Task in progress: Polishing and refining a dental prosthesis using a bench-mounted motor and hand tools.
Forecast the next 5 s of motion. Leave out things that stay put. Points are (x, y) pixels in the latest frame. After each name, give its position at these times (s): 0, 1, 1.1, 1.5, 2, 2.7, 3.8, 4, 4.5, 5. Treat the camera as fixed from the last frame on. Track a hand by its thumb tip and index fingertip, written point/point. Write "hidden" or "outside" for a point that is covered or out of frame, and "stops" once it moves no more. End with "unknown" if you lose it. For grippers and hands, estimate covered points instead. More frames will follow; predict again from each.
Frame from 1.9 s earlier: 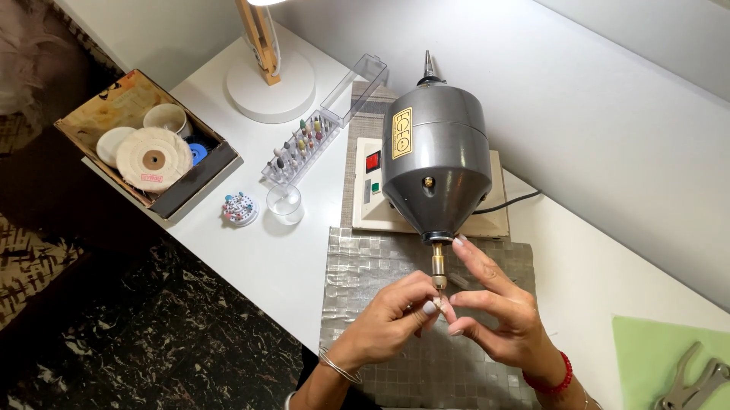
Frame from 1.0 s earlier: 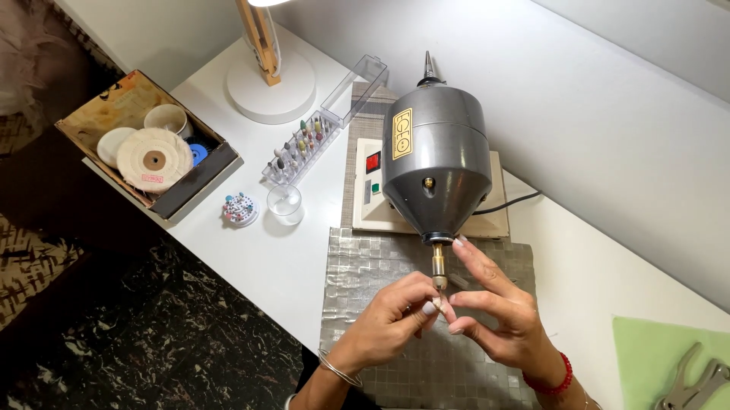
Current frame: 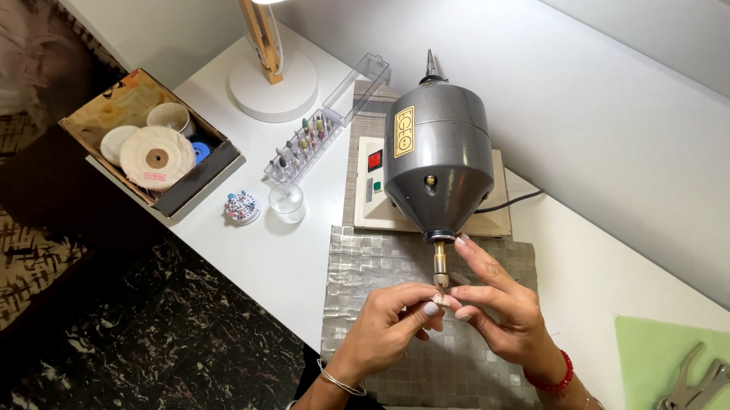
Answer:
left hand: (440, 303)/(452, 306) (440, 304)/(450, 304) (440, 303)/(450, 304) (440, 301)/(449, 303) (440, 307)/(449, 303) (440, 303)/(449, 303) (441, 302)/(449, 300) (441, 302)/(449, 301) (424, 309)/(449, 312) (418, 305)/(440, 307)
right hand: (462, 310)/(451, 294) (460, 308)/(450, 295) (461, 308)/(451, 294) (459, 306)/(450, 292) (460, 306)/(449, 295) (461, 306)/(450, 295) (460, 305)/(449, 294) (460, 306)/(450, 295) (479, 301)/(470, 290) (487, 296)/(484, 293)

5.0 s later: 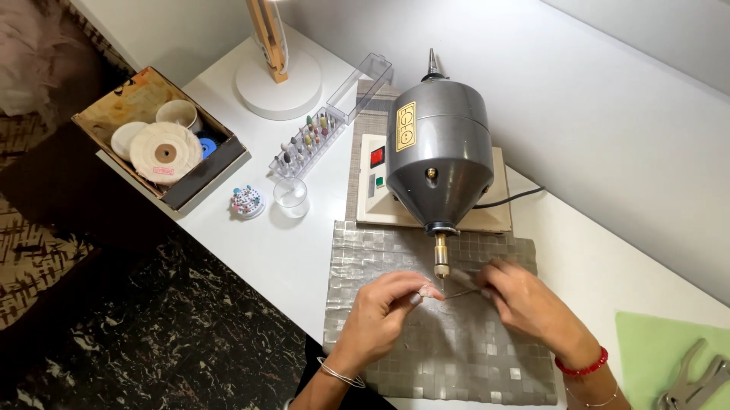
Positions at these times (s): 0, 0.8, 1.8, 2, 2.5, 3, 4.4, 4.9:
white toothbrush: hidden (458, 283) (485, 323) (490, 318) (493, 314) (494, 314) (496, 316) (490, 319)
left hand: (417, 295)/(439, 296) (411, 301)/(435, 302) (435, 302)/(441, 290) (437, 299)/(442, 290) (438, 293)/(447, 286) (440, 291)/(444, 287) (438, 294)/(446, 289) (432, 291)/(440, 292)
right hand: (486, 289)/(483, 287) (471, 286)/(464, 294) (447, 306)/(446, 300) (451, 303)/(451, 300) (454, 298)/(451, 295) (454, 296)/(451, 294) (454, 298)/(451, 297) (448, 303)/(445, 300)

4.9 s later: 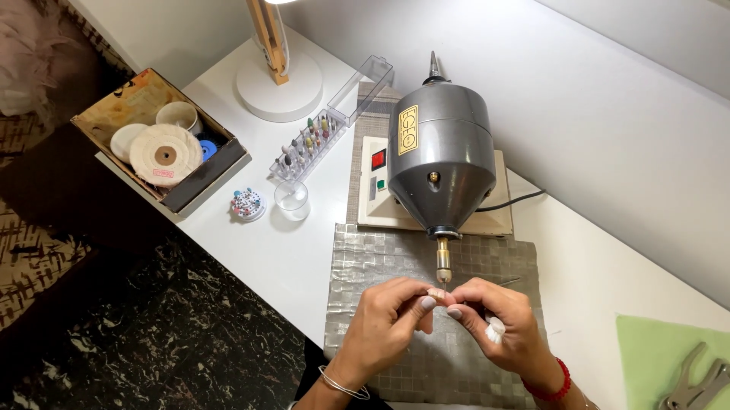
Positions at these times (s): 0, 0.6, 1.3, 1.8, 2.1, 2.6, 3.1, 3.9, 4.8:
white toothbrush: (494, 326) (497, 328) (498, 328) (498, 328) (497, 327) (498, 324) (499, 326) (500, 319) (452, 299)
right hand: (451, 309)/(448, 306) (453, 311)/(451, 309) (453, 310)/(450, 308) (452, 309)/(450, 307) (452, 308)/(449, 307) (455, 304)/(449, 303) (455, 307)/(450, 304) (461, 319)/(455, 303) (459, 295)/(463, 302)

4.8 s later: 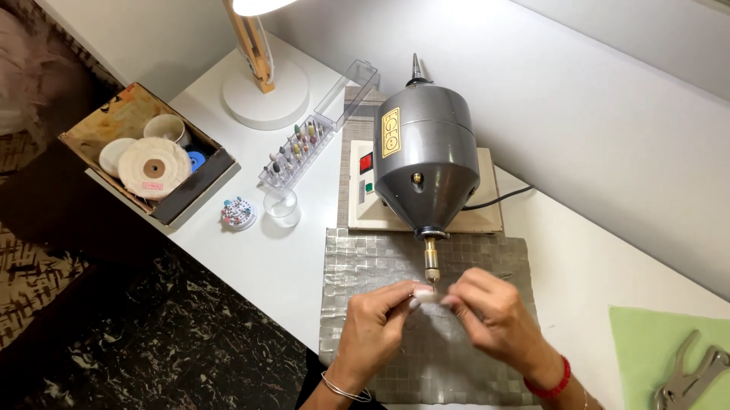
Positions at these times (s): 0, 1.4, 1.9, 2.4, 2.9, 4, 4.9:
pink partial denture: (422, 295) (435, 302) (433, 302) (433, 301) (432, 298) (421, 305) (436, 319)
white toothbrush: (441, 298) (485, 329) (486, 326) (485, 325) (483, 320) (441, 300) (482, 298)
left hand: (417, 300)/(432, 288) (432, 299)/(437, 294) (429, 298)/(435, 291) (433, 299)/(437, 295) (428, 296)/(434, 291) (420, 308)/(433, 307) (422, 312)/(431, 287)
right hand: (447, 294)/(453, 301) (445, 304)/(440, 296) (445, 301)/(439, 295) (444, 302)/(439, 296) (443, 297)/(442, 295) (446, 293)/(457, 300) (443, 297)/(434, 304)

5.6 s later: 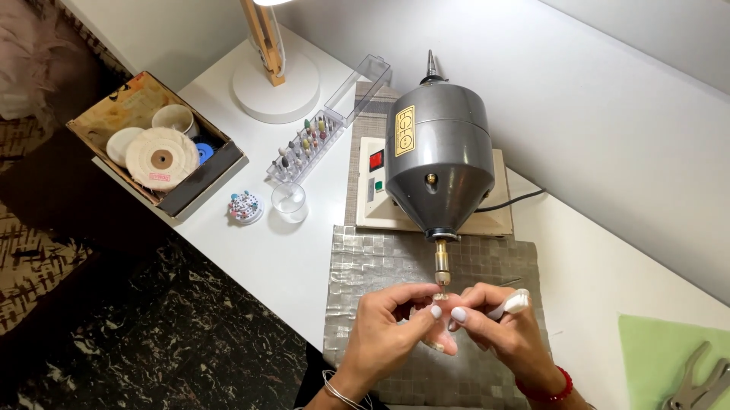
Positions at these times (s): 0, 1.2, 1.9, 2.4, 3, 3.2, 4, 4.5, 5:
pink partial denture: (443, 323) (446, 324) (447, 323) (447, 322) (457, 318) (459, 309) (465, 297) stops
white toothbrush: (500, 311) (504, 312) (506, 311) (506, 308) (502, 300) (505, 297) (514, 285) stops
right hand: (455, 311)/(457, 324) (459, 312)/(463, 330) (458, 311)/(458, 327) (458, 307)/(456, 322) (489, 308)/(460, 293) (473, 314)/(462, 293) (484, 296)/(458, 267) stops

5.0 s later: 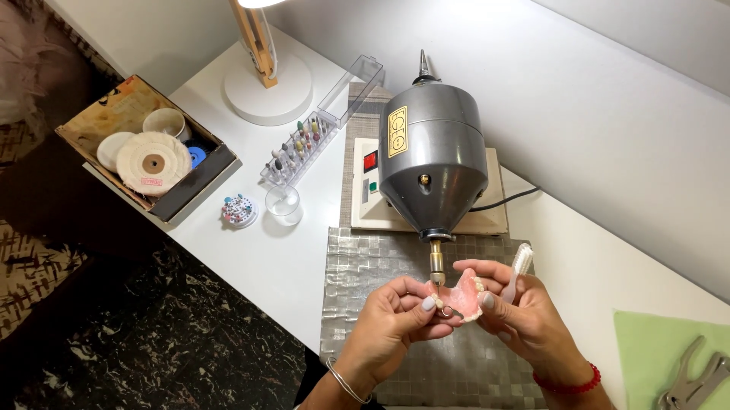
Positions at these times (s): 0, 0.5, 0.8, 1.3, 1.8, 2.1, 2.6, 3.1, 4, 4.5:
pink partial denture: (460, 297) (457, 296) (456, 294) (440, 294) (431, 311) (431, 307) (440, 305) stops
white toothbrush: (510, 287) (509, 287) (506, 286) (491, 293) (476, 303) (481, 307) (489, 304) (496, 304) stops
left hand: (436, 304)/(430, 300) (433, 301)/(428, 298) (432, 297)/(427, 296) (415, 291)/(416, 281) (425, 308)/(426, 296) (433, 310)/(429, 298) (436, 305)/(439, 302) (436, 305)/(440, 301) (443, 307)/(442, 301) (442, 306)/(439, 300)
right hand: (478, 297)/(455, 269) (477, 297)/(454, 270) (477, 294)/(456, 269) (458, 306)/(445, 274) (439, 318)/(428, 302) (441, 315)/(441, 305) (453, 302)/(450, 290) stops

